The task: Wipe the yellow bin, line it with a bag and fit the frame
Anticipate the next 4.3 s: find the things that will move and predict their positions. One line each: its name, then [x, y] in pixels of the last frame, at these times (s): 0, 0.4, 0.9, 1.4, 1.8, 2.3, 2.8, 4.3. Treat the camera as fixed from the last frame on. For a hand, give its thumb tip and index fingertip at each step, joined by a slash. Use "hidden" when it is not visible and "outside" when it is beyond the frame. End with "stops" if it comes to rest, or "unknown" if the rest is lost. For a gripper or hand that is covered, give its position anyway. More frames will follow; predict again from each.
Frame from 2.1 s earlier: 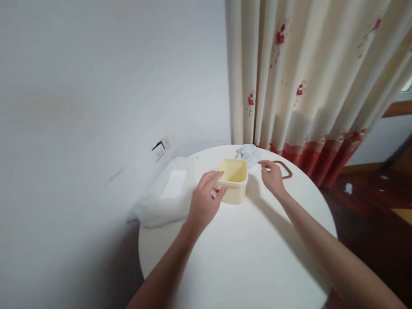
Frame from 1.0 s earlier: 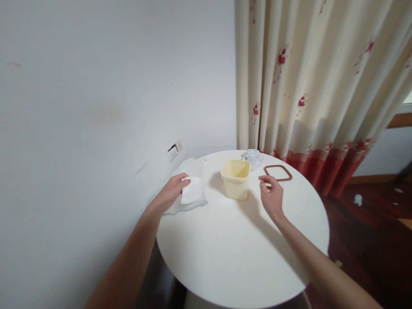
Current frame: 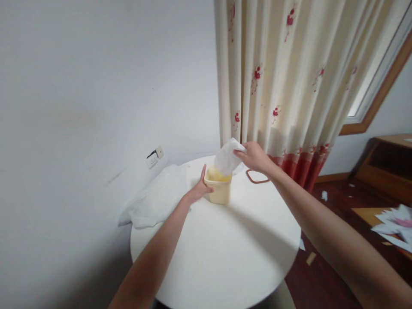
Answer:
small yellow bin: [219, 186] [217, 187] [222, 198] [227, 198] stops
white paper tissue: [228, 157] [214, 182] [215, 200] [218, 198] stops
left hand: [215, 191]/[205, 166] [215, 193]/[203, 167] [222, 219]/[208, 182] [222, 213]/[218, 188] [222, 210]/[218, 188] [223, 210]/[219, 188] [222, 210]/[218, 187] [220, 206]/[218, 184]
right hand: [235, 154]/[239, 161] [220, 188]/[222, 190] [222, 202]/[225, 210] unknown

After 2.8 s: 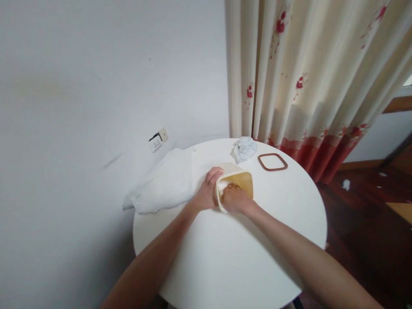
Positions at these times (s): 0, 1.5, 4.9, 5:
white paper tissue: [223, 186] [223, 187] [235, 210] [237, 209]
right hand: [224, 197]/[225, 194] [224, 199]/[224, 199] [222, 194]/[216, 195] [219, 191]/[213, 188]

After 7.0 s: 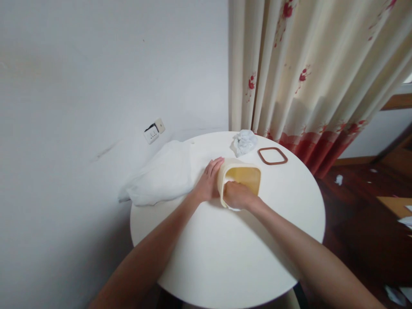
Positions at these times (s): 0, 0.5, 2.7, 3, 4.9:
small yellow bin: [239, 180] [246, 182] [239, 181] [236, 181] [218, 162]
white paper tissue: [229, 180] [237, 196] [230, 207] hidden [262, 149]
left hand: [226, 187]/[223, 161] [233, 190]/[226, 164] [225, 185]/[230, 165] [225, 186]/[230, 169] [224, 174]/[204, 154]
right hand: [226, 196]/[224, 196] [222, 172]/[215, 173] [212, 187]/[206, 175] unknown

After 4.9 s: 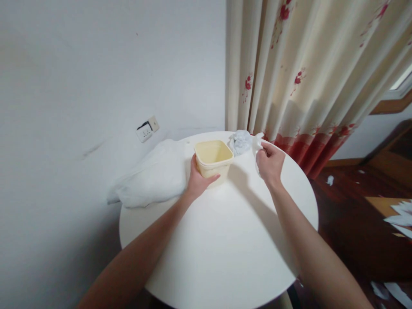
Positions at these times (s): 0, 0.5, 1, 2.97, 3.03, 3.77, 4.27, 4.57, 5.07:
small yellow bin: [214, 163] [213, 167] [213, 170] [216, 175] stops
white paper tissue: [258, 150] [242, 182] [252, 180] [260, 183] stops
translucent white bin bag: [153, 176] [153, 176] [153, 176] hidden [171, 182] [167, 152] [179, 155] [205, 160] [214, 152]
right hand: [259, 152]/[254, 144] [240, 178]/[235, 167] [246, 167]/[248, 161] [237, 159]/[238, 149] [226, 159]/[229, 145] [222, 138]/[216, 135] [224, 149]/[216, 149] [233, 149]/[229, 150] [233, 146]/[228, 143]

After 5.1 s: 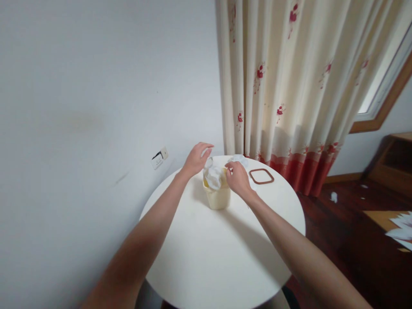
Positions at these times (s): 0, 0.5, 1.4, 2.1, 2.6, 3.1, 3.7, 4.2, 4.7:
translucent white bin bag: [214, 175] [213, 172] [217, 176] [218, 172] [215, 175] [218, 184] [215, 184] [213, 191] [216, 187]
left hand: [211, 152]/[214, 151] [212, 176]/[212, 171] [217, 167]/[216, 167] [207, 167]/[204, 165] [194, 178]/[192, 171] [199, 184]/[199, 180] [200, 173]/[200, 166] [195, 184]/[197, 179] [219, 199]/[198, 169]
right hand: [228, 170]/[225, 167] [217, 168]/[215, 158] [224, 166]/[220, 164] [228, 166]/[229, 160] [239, 172]/[238, 167] [239, 179]/[237, 174] [237, 175]/[232, 165] [234, 180]/[229, 177] [222, 190]/[224, 166]

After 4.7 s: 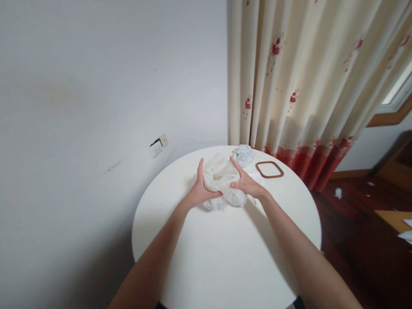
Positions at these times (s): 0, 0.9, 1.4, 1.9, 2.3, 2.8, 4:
left hand: [225, 195]/[201, 159] [222, 195]/[197, 164] [224, 206]/[206, 164] stops
right hand: [229, 185]/[230, 157] [227, 198]/[233, 158] [225, 181]/[218, 182] [219, 194]/[218, 195] [244, 160]/[244, 156] unknown

